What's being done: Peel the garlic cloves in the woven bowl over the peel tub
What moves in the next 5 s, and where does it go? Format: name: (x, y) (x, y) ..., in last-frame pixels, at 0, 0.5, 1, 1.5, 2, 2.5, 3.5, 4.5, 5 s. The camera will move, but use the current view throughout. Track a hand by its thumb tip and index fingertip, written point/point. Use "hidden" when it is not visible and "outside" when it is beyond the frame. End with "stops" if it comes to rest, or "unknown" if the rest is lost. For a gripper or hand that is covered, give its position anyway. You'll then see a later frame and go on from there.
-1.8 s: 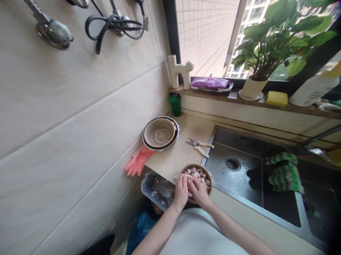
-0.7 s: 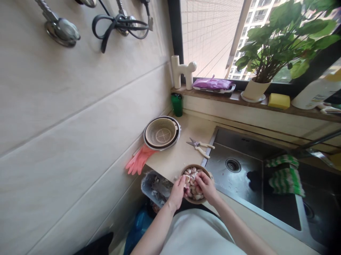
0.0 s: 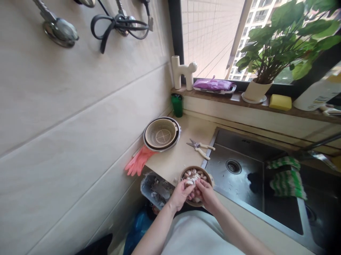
left hand: (196, 184)/(195, 185) (195, 183)/(194, 183) (190, 178)/(191, 185) (183, 179)/(185, 189) (183, 175)/(184, 186) (164, 186)/(160, 187) (189, 179)/(191, 177) (190, 180)/(190, 182) (184, 175)/(188, 181)
right hand: (196, 179)/(197, 185) (198, 178)/(195, 178) (190, 177)/(188, 188) (185, 177)/(186, 185) (192, 175)/(192, 181) (193, 179)/(195, 184) (192, 182)/(194, 186) (191, 180)/(188, 189) (193, 176)/(193, 186)

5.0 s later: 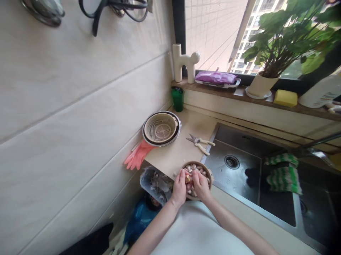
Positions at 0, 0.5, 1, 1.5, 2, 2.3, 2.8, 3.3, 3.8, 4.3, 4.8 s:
garlic piece: (188, 178) (148, 185) (150, 193) (185, 191) (188, 186) (189, 185) (189, 184) (192, 184) (188, 184) (188, 182) (190, 185)
left hand: (184, 170)/(188, 176) (149, 186)/(149, 181) (151, 194)/(153, 194) (187, 189)/(185, 191) (190, 186)/(188, 188) (190, 184)/(189, 187) (194, 186)/(191, 181) (192, 186)/(193, 180) (189, 187)/(188, 180) (189, 184)/(187, 178) (193, 188)/(192, 182)
right hand: (193, 171)/(193, 181) (164, 190)/(164, 194) (152, 196)/(149, 189) (184, 193)/(183, 190) (186, 188)/(188, 190) (187, 187)/(190, 189) (192, 184)/(192, 183) (194, 180)/(195, 186) (195, 174)/(196, 179) (189, 181)/(189, 183) (193, 185)/(192, 189)

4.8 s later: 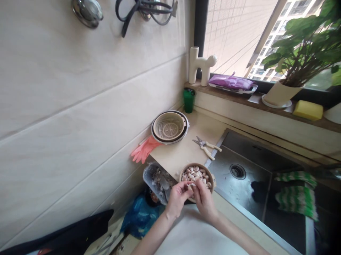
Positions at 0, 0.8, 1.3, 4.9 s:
left hand: (194, 190)/(194, 183) (194, 184)/(196, 177) (182, 182)/(180, 173) outside
right hand: (194, 186)/(193, 191) (199, 177)/(198, 183) (197, 182)/(194, 183) unknown

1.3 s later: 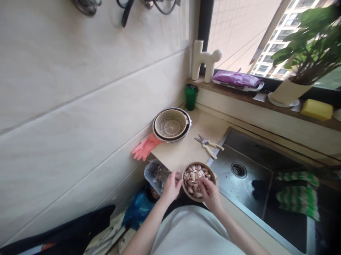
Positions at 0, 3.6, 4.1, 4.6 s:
left hand: (183, 180)/(182, 172) outside outside (202, 217)/(198, 206)

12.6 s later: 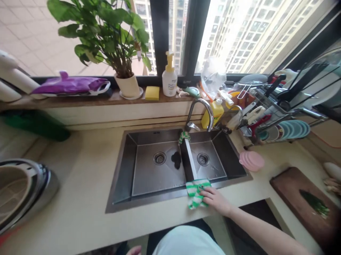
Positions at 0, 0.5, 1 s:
green and white striped cloth: (198, 194) (189, 161) (195, 154)
right hand: (206, 202)/(201, 203) (192, 161)/(189, 163) (194, 151)/(193, 154)

